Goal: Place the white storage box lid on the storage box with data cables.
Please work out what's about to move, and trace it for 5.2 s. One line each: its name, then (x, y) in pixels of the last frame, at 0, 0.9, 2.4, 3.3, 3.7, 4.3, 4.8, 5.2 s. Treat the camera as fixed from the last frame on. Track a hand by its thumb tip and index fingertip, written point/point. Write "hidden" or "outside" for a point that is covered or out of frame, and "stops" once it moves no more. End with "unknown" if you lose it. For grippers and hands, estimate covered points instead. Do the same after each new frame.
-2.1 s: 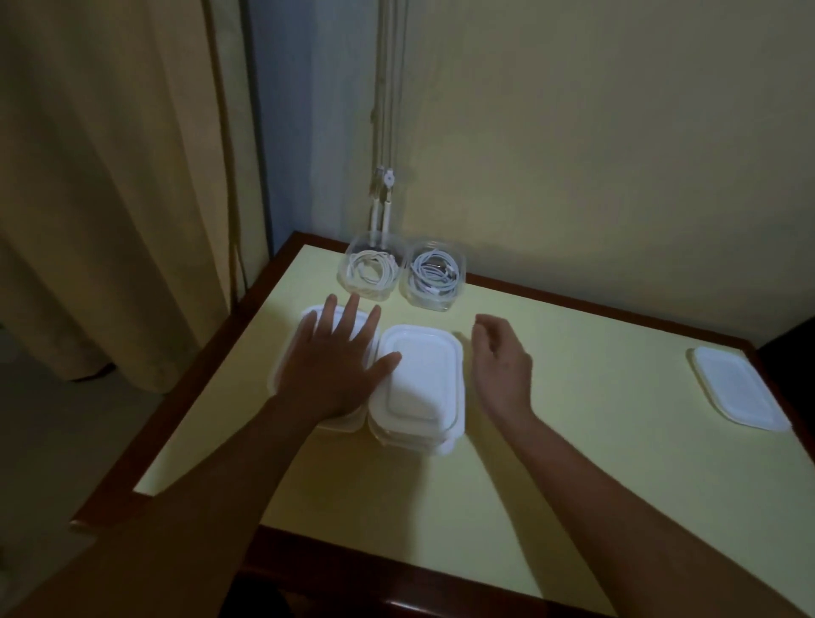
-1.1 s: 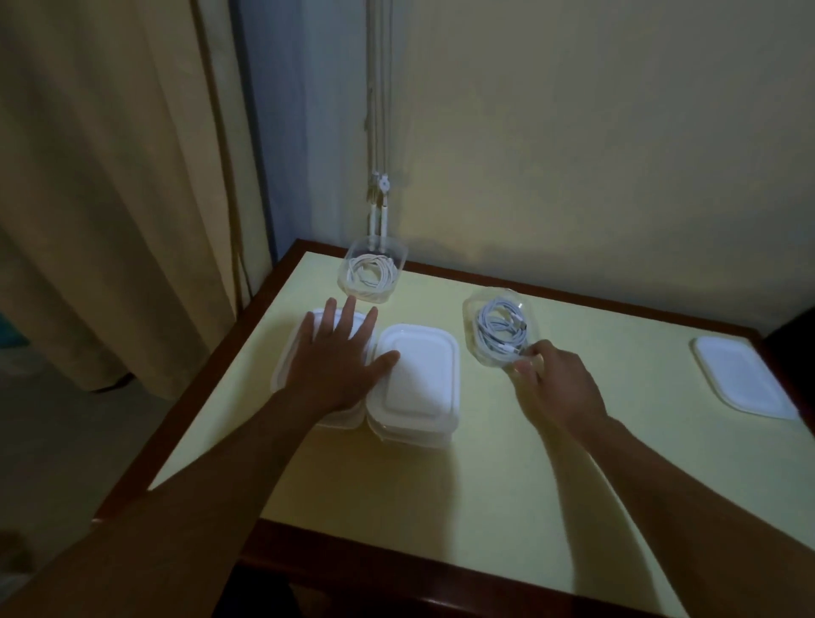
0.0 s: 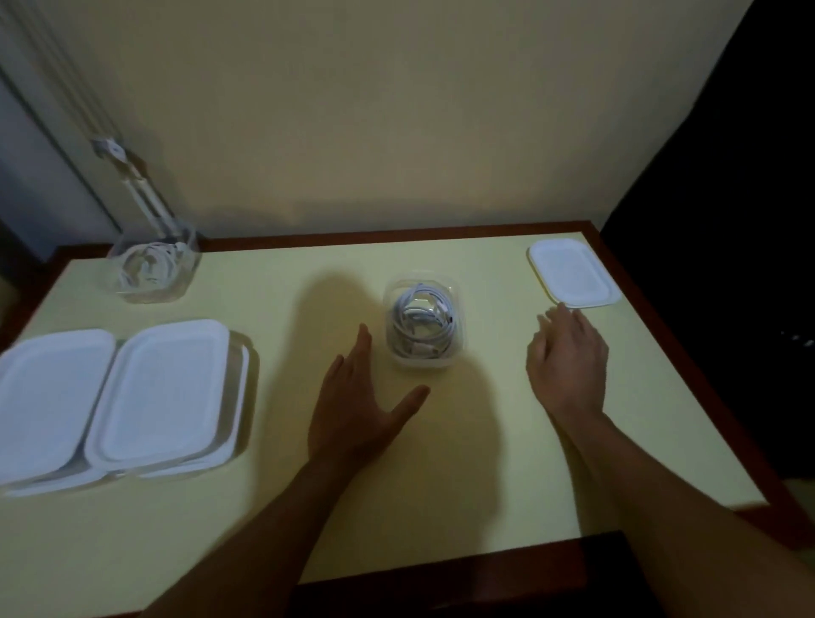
clear box with grey cables: (423, 322) (422, 320) (415, 323) (415, 331) (398, 358) (308, 397) (281, 407) (290, 409)
white box lid: (573, 271) (567, 269) (423, 317) (419, 324) (403, 349) (311, 387) (283, 398) (287, 401)
left hand: (424, 389)/(362, 327) (432, 366)/(381, 306) (436, 365)/(390, 306) (391, 322)/(386, 305) (384, 332)/(361, 297) (140, 370)/(114, 316) (133, 368)/(125, 308) (135, 366)/(123, 307)
right hand: (547, 339)/(548, 324) (562, 296)/(566, 287) (397, 311)/(415, 274) (402, 313)/(411, 276) (374, 343)/(399, 298) (274, 390)/(305, 341) (249, 396)/(287, 342) (259, 319)/(279, 286)

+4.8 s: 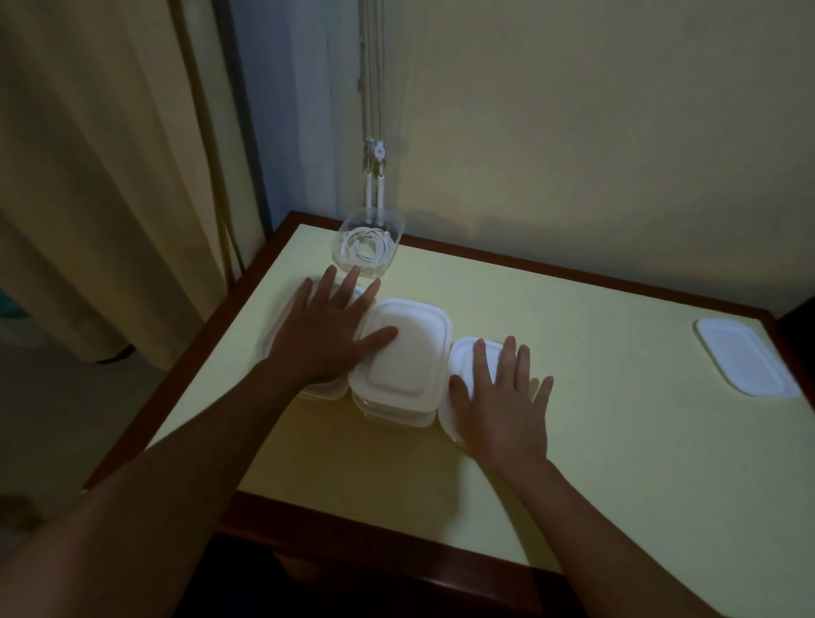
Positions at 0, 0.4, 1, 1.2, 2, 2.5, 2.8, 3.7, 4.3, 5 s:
clear box with white cables: (368, 243) (368, 243) (372, 247) (398, 258) (645, 371) (673, 385) (673, 385) (670, 381) (665, 384) (650, 383)
white box lid: (745, 357) (745, 357) (745, 357) (745, 357) (745, 357) (745, 357) (745, 357) (676, 357) (624, 374) (626, 377)
left hand: (390, 329)/(375, 279) (390, 328)/(376, 278) (387, 326)/(374, 275) (387, 326)/(373, 275) (636, 388)/(592, 326) (689, 466)/(613, 377) (681, 435)/(615, 351) (684, 425)/(623, 345) (681, 423)/(628, 347) (621, 335)/(618, 325)
right hand: (461, 380)/(483, 343) (474, 318)/(486, 294) (379, 275)/(395, 270) (409, 286)/(427, 279) (656, 411)/(669, 407) (714, 440)/(733, 416) (722, 404)/(752, 388) (696, 379)/(700, 379) (639, 363)/(649, 334) (645, 359)/(645, 332)

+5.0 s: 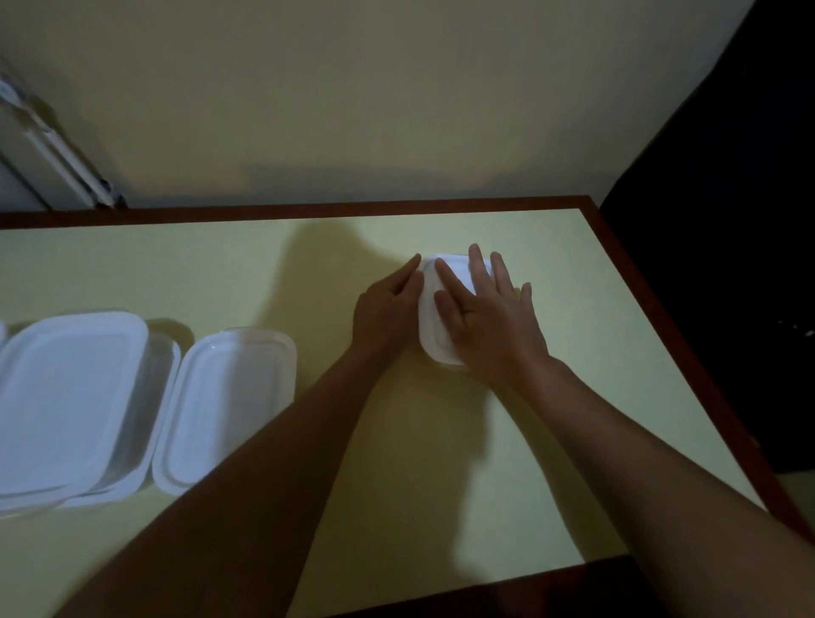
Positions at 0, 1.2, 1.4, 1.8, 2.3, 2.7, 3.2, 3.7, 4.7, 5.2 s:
clear box with grey cables: (227, 417) (227, 417) (227, 417) (227, 417) (227, 417) (237, 468) (391, 412) (409, 386) (375, 234) (369, 230)
clear box with white cables: (457, 319) (457, 368) (429, 372) (248, 386) (206, 418) (213, 427) (385, 375) (410, 349) (376, 194) (373, 190)
white box lid: (224, 408) (224, 408) (224, 408) (224, 408) (224, 408) (232, 460) (388, 405) (405, 380) (373, 227) (373, 226)
white box lid: (460, 310) (465, 342) (443, 338) (312, 334) (292, 347) (299, 350) (422, 313) (438, 298) (405, 178) (411, 177)
closed white-lidded storage box: outside outside outside outside outside outside (156, 345) (189, 320) (210, 177) (207, 176)
closed white-lidded storage box: (61, 405) (61, 405) (61, 405) (61, 405) (61, 405) (61, 405) (270, 355) (299, 327) (299, 179) (295, 174)
closed white-lidded storage box: outside outside outside outside outside outside (148, 438) (189, 404) (218, 233) (216, 229)
closed white-lidded storage box: (116, 482) (116, 482) (116, 482) (116, 482) (116, 482) (116, 482) (285, 423) (306, 396) (302, 235) (297, 230)
left hand: (417, 271)/(419, 258) (411, 361)/(406, 309) (372, 368)/(378, 320) (163, 352)/(155, 298) outside outside (138, 403)/(96, 344) (198, 368)/(122, 308) (222, 200)/(183, 161) (244, 242)/(226, 188)
right hand: (443, 293)/(444, 259) (488, 337)/(484, 310) (474, 333)/(465, 303) (307, 339)/(302, 303) (179, 391)/(266, 319) (187, 423)/(281, 322) (365, 376)/(415, 318) (380, 355)/(426, 301) (358, 187)/(389, 161) (304, 232)/(315, 161)

